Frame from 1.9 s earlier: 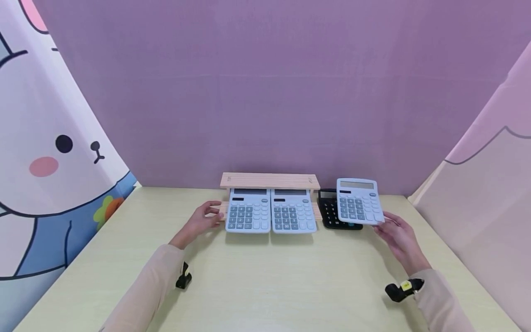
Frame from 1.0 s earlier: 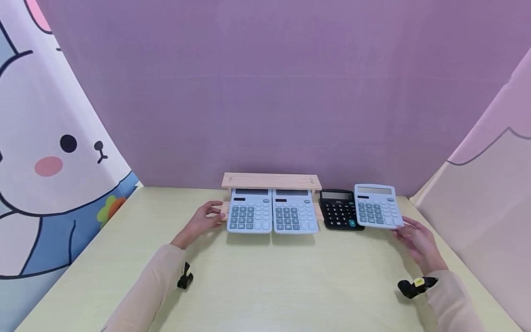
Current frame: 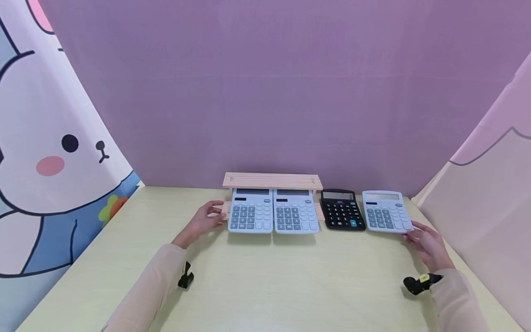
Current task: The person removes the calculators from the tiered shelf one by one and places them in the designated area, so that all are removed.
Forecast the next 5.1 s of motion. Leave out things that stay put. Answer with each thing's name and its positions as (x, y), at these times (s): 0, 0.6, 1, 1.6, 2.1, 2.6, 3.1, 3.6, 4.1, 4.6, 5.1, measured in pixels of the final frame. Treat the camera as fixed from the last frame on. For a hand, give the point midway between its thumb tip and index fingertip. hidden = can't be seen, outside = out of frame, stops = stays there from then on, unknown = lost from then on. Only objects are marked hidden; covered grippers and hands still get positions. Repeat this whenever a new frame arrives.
right hand: (406, 228) (405, 229) (404, 229) (401, 229) (401, 228) (400, 227) (401, 227) (403, 225) (395, 222) (383, 225) (366, 227)

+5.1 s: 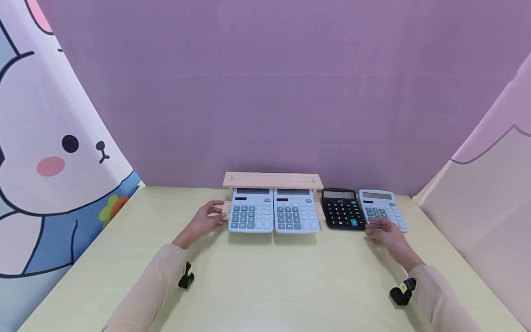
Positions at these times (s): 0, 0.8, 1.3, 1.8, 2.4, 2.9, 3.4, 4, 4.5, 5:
right hand: (367, 226) (343, 231) (327, 232) (319, 228) (315, 226) (315, 226) (315, 228) (317, 230) stops

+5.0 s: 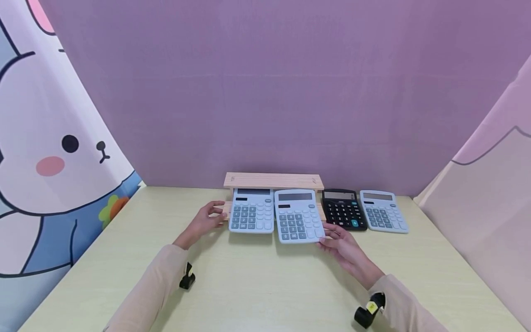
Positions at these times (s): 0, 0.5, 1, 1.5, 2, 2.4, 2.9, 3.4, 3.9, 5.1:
light blue calculator: (299, 216) (305, 216) (312, 217) (321, 219) (333, 221) (342, 224) (353, 229) (357, 236) (357, 239) (356, 242)
right hand: (320, 234) (326, 233) (334, 235) (343, 237) (354, 241) (365, 245) (375, 250) (381, 255) (379, 257) (380, 261)

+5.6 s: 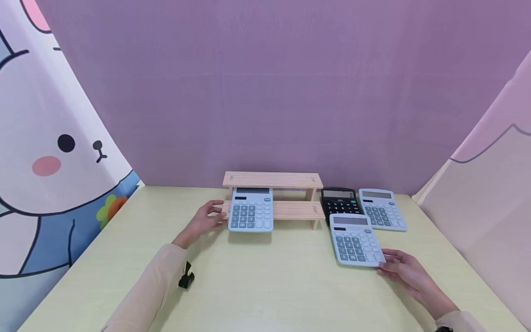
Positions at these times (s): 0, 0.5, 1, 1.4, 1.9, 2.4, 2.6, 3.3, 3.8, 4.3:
right hand: (380, 260) (381, 260) (382, 260) (381, 261) (382, 261) (383, 260) (384, 259) (374, 251) (352, 247) (329, 245)

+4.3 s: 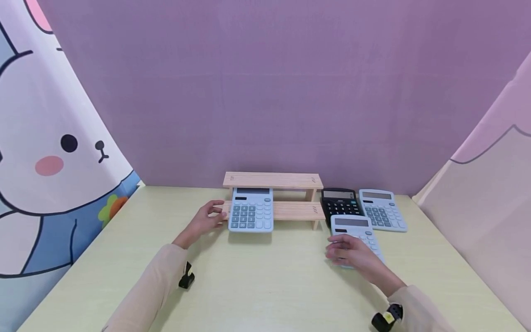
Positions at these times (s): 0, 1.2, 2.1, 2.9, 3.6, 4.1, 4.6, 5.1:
right hand: (329, 246) (287, 237) (272, 225) (269, 224) (270, 225) (271, 227) stops

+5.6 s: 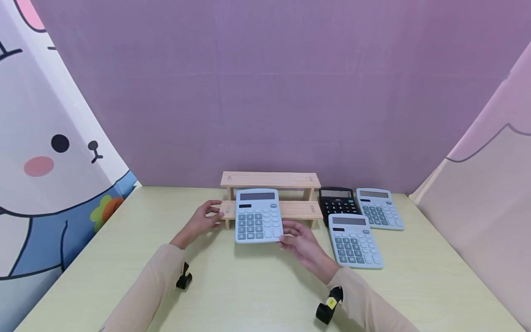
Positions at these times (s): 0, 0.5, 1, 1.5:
light blue calculator: (259, 216) (271, 219) (286, 222) (302, 224)
right hand: (279, 232) (291, 236) (308, 239) (324, 241)

